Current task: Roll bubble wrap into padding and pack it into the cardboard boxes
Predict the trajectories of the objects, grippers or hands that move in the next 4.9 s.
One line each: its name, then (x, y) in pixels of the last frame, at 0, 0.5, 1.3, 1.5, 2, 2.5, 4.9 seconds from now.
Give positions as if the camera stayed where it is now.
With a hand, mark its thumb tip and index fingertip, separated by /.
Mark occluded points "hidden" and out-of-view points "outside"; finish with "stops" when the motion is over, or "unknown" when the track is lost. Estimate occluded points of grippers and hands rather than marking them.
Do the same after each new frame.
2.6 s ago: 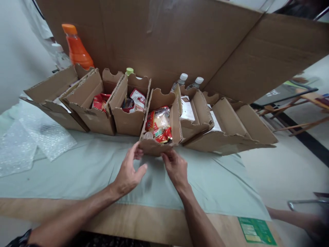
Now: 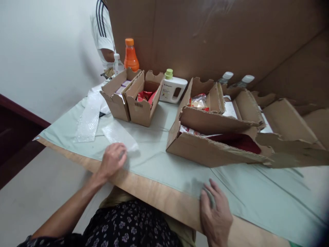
bubble wrap strip: (119, 136) (160, 174) (157, 171) (159, 175) (157, 180) (156, 177) (209, 148)
left hand: (125, 151)/(127, 152) (154, 197)/(159, 189) (149, 187)/(153, 174) (148, 184)/(153, 183) (149, 183)/(154, 177) (147, 178)/(144, 159) (161, 153)/(162, 143)
right hand: (202, 189)/(202, 181) (173, 201)/(171, 205) (162, 193)/(155, 187) (164, 188)/(159, 182) (164, 189)/(159, 182) (165, 182)/(160, 176) (317, 176)/(305, 169)

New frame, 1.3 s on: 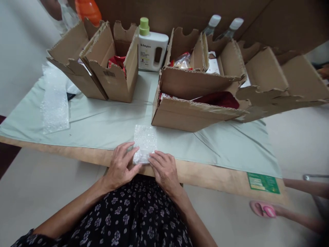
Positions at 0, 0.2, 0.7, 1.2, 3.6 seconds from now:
bubble wrap strip: (145, 145) (147, 148) (146, 153) (144, 150) (193, 113)
left hand: (139, 160)/(141, 149) (138, 158)/(142, 156) (138, 157)/(143, 150) (135, 153)/(130, 137) (147, 127)/(147, 117)
right hand: (152, 163)/(145, 159) (153, 158)/(148, 155) (153, 159)/(148, 154) (153, 153)/(148, 149) (289, 117)/(279, 114)

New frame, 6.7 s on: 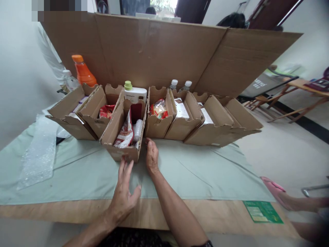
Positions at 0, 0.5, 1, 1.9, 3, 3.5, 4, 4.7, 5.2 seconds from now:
cardboard box with maroon and white pouch: (126, 129) (132, 109) stops
cardboard box with red snack bags: (104, 111) (104, 111) (106, 114) (153, 182) (165, 139) stops
bubble wrap strip: (137, 130) (141, 106) stops
bubble wrap strip: (39, 152) (39, 152) (39, 152) (39, 152) (39, 144) (120, 182) (142, 181) (145, 181) (142, 183)
left hand: (135, 182)/(133, 161) (139, 165)/(143, 154) (125, 190)/(132, 181) (124, 191)/(121, 190) (41, 169)/(45, 167) (147, 202)/(151, 187) (141, 188)/(146, 179) (168, 209)/(174, 201) (178, 227)/(187, 223)
right hand: (150, 142)/(144, 138) (150, 142)/(145, 140) (108, 124)/(104, 117) (184, 206)/(185, 179) (181, 176)/(180, 172) (154, 186)/(156, 172) (168, 181)/(168, 169) (171, 185)/(167, 175) (175, 178)/(170, 169)

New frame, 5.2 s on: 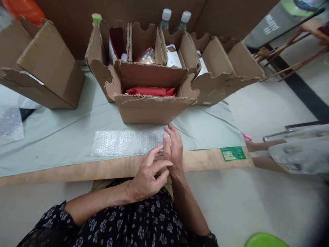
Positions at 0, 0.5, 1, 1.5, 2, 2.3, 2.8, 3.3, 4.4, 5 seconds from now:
bubble wrap strip: (133, 143) (139, 140) (122, 155) (106, 144) (100, 131) (101, 130) (103, 137) (105, 138) (103, 137) (104, 143)
left hand: (166, 170)/(174, 167) (110, 137)/(111, 130) (87, 125)/(92, 121) (113, 171)/(116, 150) (107, 147)/(103, 132) (106, 143)/(100, 129) (104, 157)/(108, 155) (103, 157)/(106, 153) (103, 146)/(104, 139) (97, 146)/(94, 139)
right hand: (165, 134)/(161, 127) (171, 132)/(171, 127) (153, 162)/(150, 148) (132, 162)/(128, 160) (129, 155)/(119, 149) (125, 151)/(116, 148) (119, 160)/(114, 149) (125, 154)/(119, 149) (120, 151)/(114, 144) (121, 148)/(113, 142)

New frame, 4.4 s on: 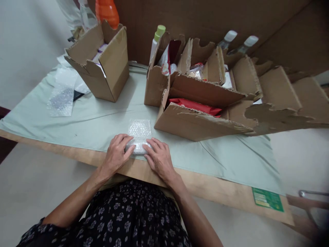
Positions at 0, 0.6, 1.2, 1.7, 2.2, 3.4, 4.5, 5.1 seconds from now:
cardboard box with red snack bags: (202, 111) (202, 111) (202, 111) (202, 111) (204, 119) (203, 113) (159, 129) (109, 109)
bubble wrap strip: (139, 139) (138, 144) (148, 160) (304, 149) (238, 104) (174, 110) (130, 132) (106, 129)
left hand: (133, 146)/(135, 140) (129, 144)/(127, 136) (142, 159)/(138, 140) (180, 119)/(195, 104) (179, 124)/(185, 124) (162, 132)/(152, 103) (134, 159)/(122, 142) (123, 157)/(104, 141)
right hand: (146, 155)/(142, 147) (147, 152)/(142, 145) (152, 172)/(153, 151) (324, 162)/(306, 150) (250, 105)/(242, 100) (260, 148)/(262, 138) (179, 152)/(184, 143) (137, 102)/(144, 88)

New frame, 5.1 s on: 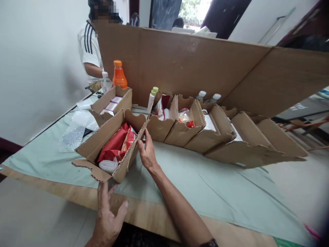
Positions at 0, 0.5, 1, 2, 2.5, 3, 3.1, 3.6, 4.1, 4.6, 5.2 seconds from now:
cardboard box with red snack bags: (114, 147) (124, 133) (137, 112) stops
cardboard box with tissue packs: (112, 104) (112, 104) (112, 104) (101, 128) (146, 176) (172, 153) (180, 149) (184, 145) stops
bubble wrap strip: (108, 165) (120, 148) hidden hidden hidden hidden hidden hidden hidden hidden hidden
bubble wrap strip: (73, 135) (73, 135) (73, 135) (73, 135) (73, 135) (73, 135) (73, 135) (73, 135) (72, 133) (120, 175) (143, 184)
left hand: (122, 197)/(104, 178) (132, 178)/(121, 158) (142, 168)/(144, 156) (87, 180)/(79, 167) (114, 191)/(109, 175) (145, 164)/(140, 153) (152, 158)/(147, 145) (128, 176)/(131, 168) (74, 147)/(75, 146) (141, 177)/(142, 181) (119, 170)/(119, 164)
right hand: (138, 141)/(143, 128) (142, 148)/(142, 140) (147, 147)/(146, 141) (114, 148)/(112, 154) (195, 179)/(191, 162) (184, 176)/(186, 168) (191, 172)/(193, 163) (189, 177)/(190, 169) (188, 176)/(190, 169) (194, 180)/(195, 172) (171, 182)/(171, 176)

